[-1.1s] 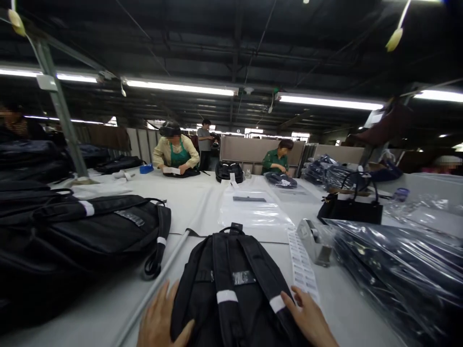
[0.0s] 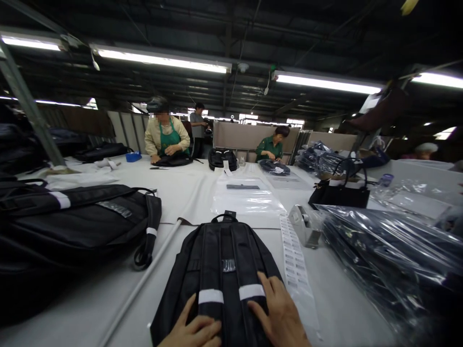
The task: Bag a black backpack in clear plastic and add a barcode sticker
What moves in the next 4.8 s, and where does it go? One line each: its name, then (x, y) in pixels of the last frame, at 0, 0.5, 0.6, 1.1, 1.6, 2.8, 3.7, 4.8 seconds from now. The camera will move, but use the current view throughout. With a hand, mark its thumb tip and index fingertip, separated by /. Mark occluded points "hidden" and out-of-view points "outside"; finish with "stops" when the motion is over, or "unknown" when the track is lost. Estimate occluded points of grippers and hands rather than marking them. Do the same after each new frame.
black backpack: (226, 284) (227, 240) (227, 240) (223, 227) (224, 215) stops
black and white hang tag: (229, 216) (229, 216) (229, 216) (229, 216) (232, 212) (231, 197) (240, 188) (230, 218)

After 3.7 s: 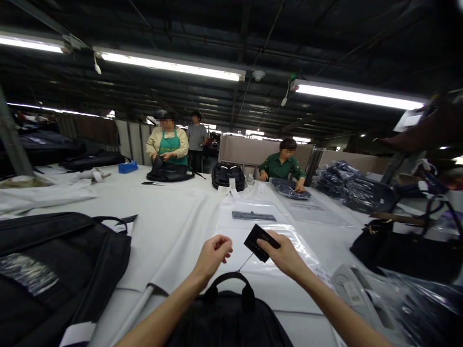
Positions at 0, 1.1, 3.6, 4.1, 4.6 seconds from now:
black backpack: (230, 323) (230, 323) outside outside outside
black and white hang tag: (261, 243) (242, 325) outside outside outside
left hand: (238, 244)/(237, 247) (232, 340)/(233, 338) unknown

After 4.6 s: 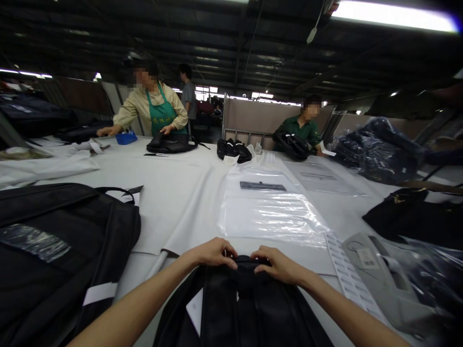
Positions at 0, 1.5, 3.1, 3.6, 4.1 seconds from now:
black backpack: (239, 307) (258, 276) outside stops
clear plastic bag: (269, 207) (269, 212) (269, 214) (249, 207) (257, 210)
left hand: (235, 267)/(238, 259) (236, 269)/(242, 252) (229, 210)/(223, 207) (201, 205)/(200, 209) (197, 234)/(189, 226)
right hand: (256, 270)/(251, 263) (272, 215)/(271, 213) (302, 221)/(298, 224) unknown

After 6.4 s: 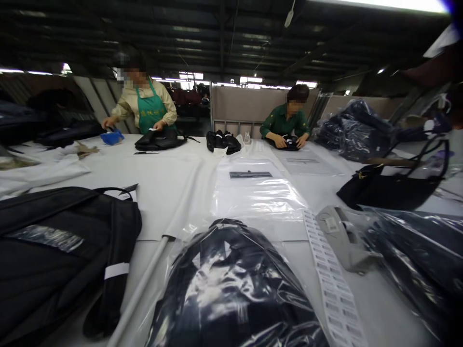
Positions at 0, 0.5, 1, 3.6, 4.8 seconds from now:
black backpack: (230, 294) (230, 294) (230, 294) (234, 333) (233, 324)
clear plastic bag: hidden hidden (230, 330) outside outside

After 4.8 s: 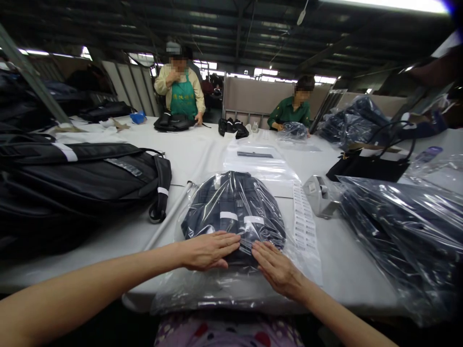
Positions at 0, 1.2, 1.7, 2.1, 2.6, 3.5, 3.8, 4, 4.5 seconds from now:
clear plastic bag: (231, 236) (232, 232) (234, 231) (235, 230) (235, 220) (235, 214) stops
left hand: (226, 266)/(243, 247) (213, 279)/(228, 273) (230, 305)/(237, 267) (224, 281)/(228, 278) (228, 250)/(224, 257) (226, 235)/(249, 232) (227, 236)/(253, 234) (223, 235)/(252, 234) (222, 235)/(250, 234)
right hand: (263, 264)/(251, 250) (264, 303)/(256, 278) (266, 283)/(262, 281) (268, 282)/(264, 279) (267, 256)/(259, 254) (253, 232)/(257, 244) (256, 223)/(262, 235) (299, 247)/(292, 228) (298, 233)/(297, 246)

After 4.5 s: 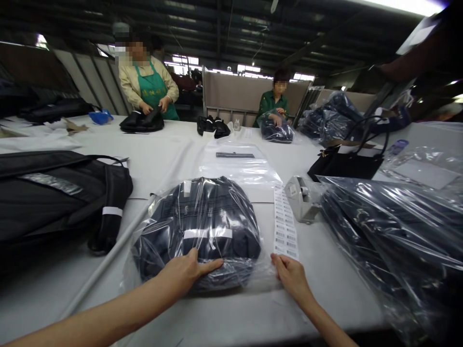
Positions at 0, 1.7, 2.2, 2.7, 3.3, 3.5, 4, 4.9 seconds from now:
clear plastic bag: (203, 237) hidden hidden (194, 236) (198, 239) (197, 238) (196, 238) (192, 242)
piece of clear tape: hidden hidden (311, 200) (288, 216) (231, 254) (222, 252) (218, 242) hidden
right hand: (275, 253)/(276, 269) (323, 199)/(322, 204) (318, 195)/(317, 198) unknown

